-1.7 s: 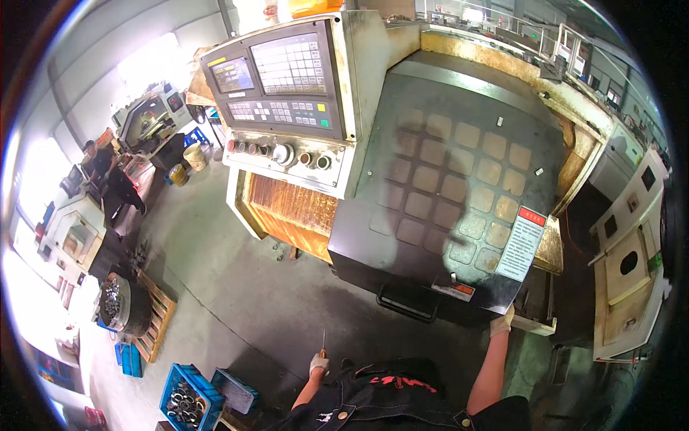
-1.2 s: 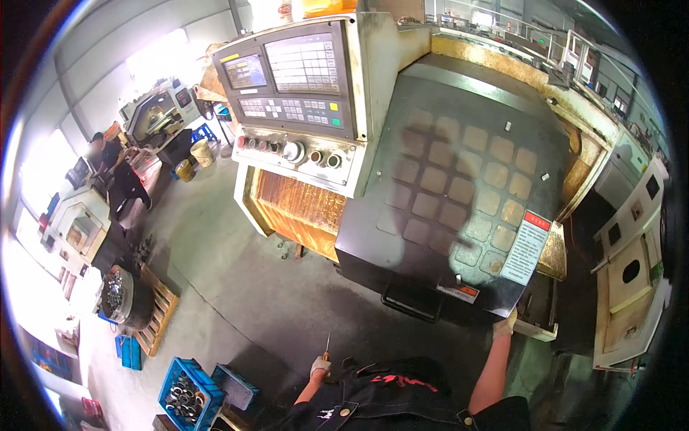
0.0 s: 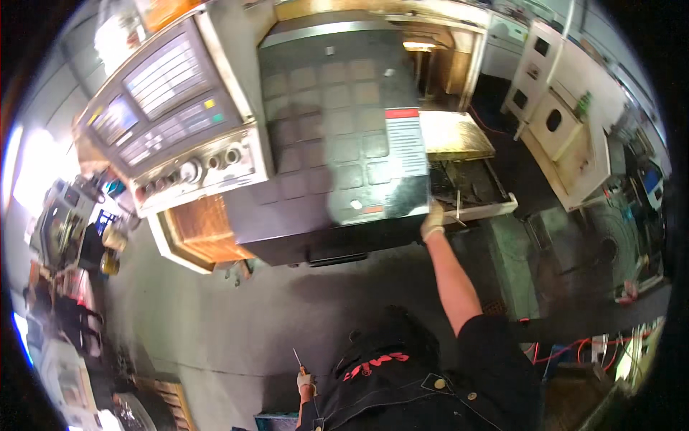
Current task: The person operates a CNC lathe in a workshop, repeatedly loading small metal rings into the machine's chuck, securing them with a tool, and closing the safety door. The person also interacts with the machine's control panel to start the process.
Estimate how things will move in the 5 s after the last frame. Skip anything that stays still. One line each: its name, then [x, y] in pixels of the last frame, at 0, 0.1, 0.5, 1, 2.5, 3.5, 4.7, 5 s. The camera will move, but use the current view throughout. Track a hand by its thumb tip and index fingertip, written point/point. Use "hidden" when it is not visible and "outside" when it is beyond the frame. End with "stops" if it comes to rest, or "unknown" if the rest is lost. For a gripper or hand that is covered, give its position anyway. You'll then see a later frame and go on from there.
orange-handled screwdriver: [301, 366] [302, 362] [307, 345] [362, 263] [337, 161] [352, 163] [229, 215] [233, 203]
gray sliding lathe door with white warning label: [328, 145] [317, 146] [286, 149] [265, 108] stops
small metal ring: hidden hidden [363, 215] [361, 190] [337, 128] [335, 124] [331, 129] [330, 125]
left hand: [311, 372]/[308, 370] [315, 367]/[311, 363] [317, 354]/[314, 350] [367, 277]/[361, 269] [340, 171]/[331, 173] [357, 172]/[348, 171] [227, 223]/[215, 196] [235, 215]/[229, 197]
right hand: [436, 200]/[429, 199] [424, 203]/[418, 201] [363, 216]/[363, 209] [362, 184]/[358, 185] [327, 129]/[329, 129] [331, 127]/[333, 121] [332, 126]/[333, 125] [332, 123]/[334, 119]

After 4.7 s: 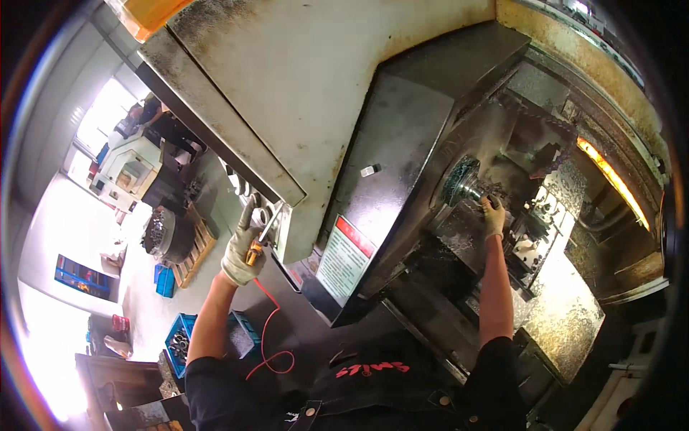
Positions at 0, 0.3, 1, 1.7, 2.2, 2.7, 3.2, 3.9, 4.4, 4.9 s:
orange-handled screwdriver: [261, 239] [265, 236] [289, 255] [299, 388] [316, 335] [302, 375] [280, 393] [298, 430] [336, 423] [341, 423]
gray sliding lathe door with white warning label: [377, 189] [377, 189] [346, 227] [392, 270] [457, 281] [459, 244] [459, 244] hidden hidden hidden
small metal ring: [493, 201] [490, 200] [348, 324] [408, 383] [448, 424] [397, 372] [339, 320] [264, 332] hidden hidden
left hand: [255, 243]/[259, 214] [259, 248]/[265, 228] [285, 265]/[284, 245] [302, 395]/[300, 393] [314, 349]/[314, 345] [302, 384]/[301, 382] [286, 402]/[287, 401] [303, 426]/[309, 427] [334, 422]/[342, 419] [334, 418]/[339, 418]
right hand: [482, 197]/[487, 194] [481, 198]/[491, 191] [345, 320]/[346, 312] [410, 379]/[420, 367] [453, 422]/[457, 417] [408, 362]/[402, 361] [336, 313]/[335, 317] [258, 332]/[261, 334] [190, 374]/[193, 376] [200, 388]/[203, 389]

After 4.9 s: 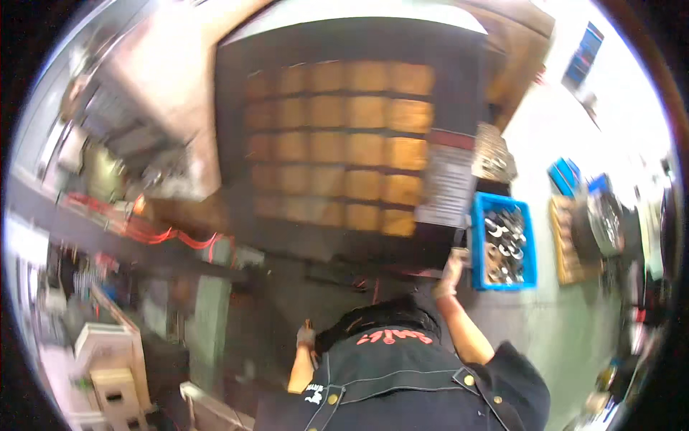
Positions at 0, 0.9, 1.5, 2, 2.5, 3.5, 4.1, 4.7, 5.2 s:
orange-handled screwdriver: [308, 323] [327, 321] [323, 316] [331, 315] [334, 317] [295, 341] [314, 290] [312, 181] [310, 178]
dark sliding lathe door with amber grid window: [344, 151] [307, 129] [307, 129] [307, 129] [307, 129] [287, 147] [241, 90] stops
small metal ring: hidden hidden hidden [516, 247] [494, 249] [374, 226] [337, 223] [341, 130] [335, 109]
left hand: [316, 324]/[314, 323] [336, 335]/[329, 324] [332, 332]/[329, 326] [334, 332]/[334, 325] [341, 331]/[335, 325] [301, 347]/[300, 345] [319, 300]/[317, 292] [314, 201]/[309, 202] [314, 188]/[309, 192]
right hand: [450, 252]/[447, 247] [442, 215]/[441, 217] [503, 236]/[502, 232] [516, 247]/[517, 245] [498, 246]/[494, 245] [372, 232]/[365, 227] [334, 227]/[331, 228] [326, 133]/[331, 132] [324, 114]/[332, 110]

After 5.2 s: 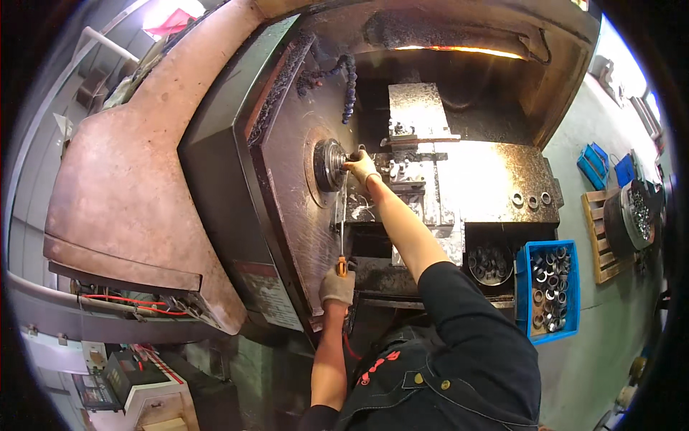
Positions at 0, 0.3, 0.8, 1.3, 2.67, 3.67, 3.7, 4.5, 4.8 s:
orange-handled screwdriver: [342, 254] [349, 248] [352, 244] [356, 238] [342, 216] [356, 221] [355, 230] [260, 379] [243, 361]
small metal ring: [356, 155] [354, 153] [353, 153] [360, 163] [355, 176] [360, 166] [355, 167] [349, 159] [353, 158]
small metal ring: [346, 164] [346, 164] [344, 164] [360, 173] [359, 186] [369, 164] [363, 165] [355, 158] [358, 156]
left hand: [349, 268]/[344, 270] [358, 264]/[354, 265] [358, 260]/[351, 258] [360, 253]/[353, 252] [344, 232]/[336, 230] [359, 238]/[351, 234] [361, 244]/[353, 240] [286, 378]/[274, 371] [253, 369]/[243, 361]
right hand: [345, 164]/[352, 155] [345, 165]/[353, 154] [345, 163]/[351, 155] [359, 155]/[353, 160] [350, 174]/[348, 174] [356, 167]/[355, 162] [353, 167]/[354, 161] [350, 162]/[353, 152] [346, 168]/[349, 156]

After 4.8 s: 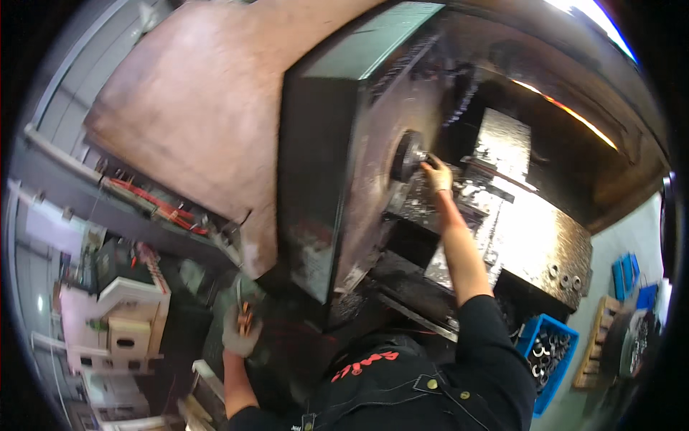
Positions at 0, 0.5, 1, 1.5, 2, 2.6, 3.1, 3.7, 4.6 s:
orange-handled screwdriver: [242, 307] [219, 272] [209, 259] [207, 261] [230, 250] [229, 252] [237, 242] [340, 356] [400, 421]
dark sliding lathe door with amber grid window: [318, 172] [318, 172] [318, 172] [318, 172] [318, 172] [292, 249] [293, 273] [382, 389] outside
small metal ring: [434, 161] [432, 161] [433, 162] [433, 162] [428, 176] [336, 313] [333, 314] [400, 349] outside
left hand: [249, 318]/[242, 307] [228, 278]/[215, 257] [215, 267]/[210, 254] [215, 267]/[207, 251] [231, 259]/[222, 239] [241, 264]/[224, 239] [237, 258]/[235, 240] [340, 374]/[344, 366] [394, 412]/[402, 413]
right hand: [415, 166]/[422, 156] [422, 162]/[426, 155] [419, 163]/[422, 158] [419, 164]/[423, 157] [420, 182]/[421, 172] [325, 327]/[327, 308] [320, 325]/[328, 305] [384, 359]/[390, 338] outside

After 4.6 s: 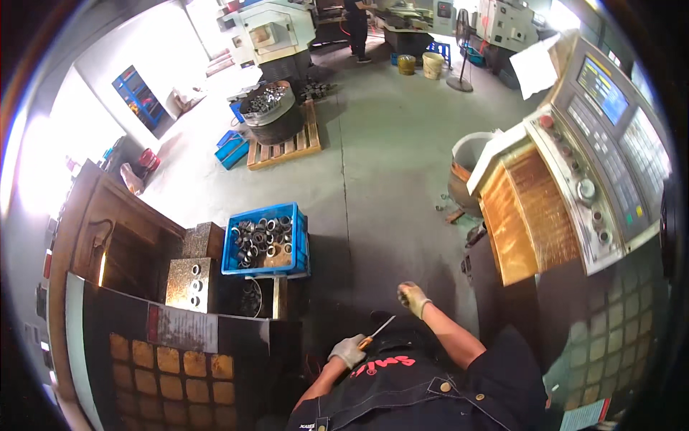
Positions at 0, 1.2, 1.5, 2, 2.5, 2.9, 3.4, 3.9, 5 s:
orange-handled screwdriver: [371, 337] [451, 403] [460, 411] [463, 396] [465, 390] [466, 392] [470, 395] [475, 393] [466, 356]
small metal ring: [404, 296] [472, 404] [477, 413] outside outside outside hidden hidden hidden
left hand: [361, 352]/[363, 341] [436, 408]/[443, 398] [448, 409]/[450, 403] [453, 394]/[460, 392] [455, 388]/[464, 387] [457, 390]/[466, 389] [459, 395]/[466, 392] [464, 394]/[473, 390] [453, 369]/[461, 358]
right hand: [399, 286]/[399, 288] [473, 397]/[471, 396] [481, 407]/[477, 406] outside outside outside [525, 423]/[540, 424] [530, 428]/[534, 416] outside/[532, 426]

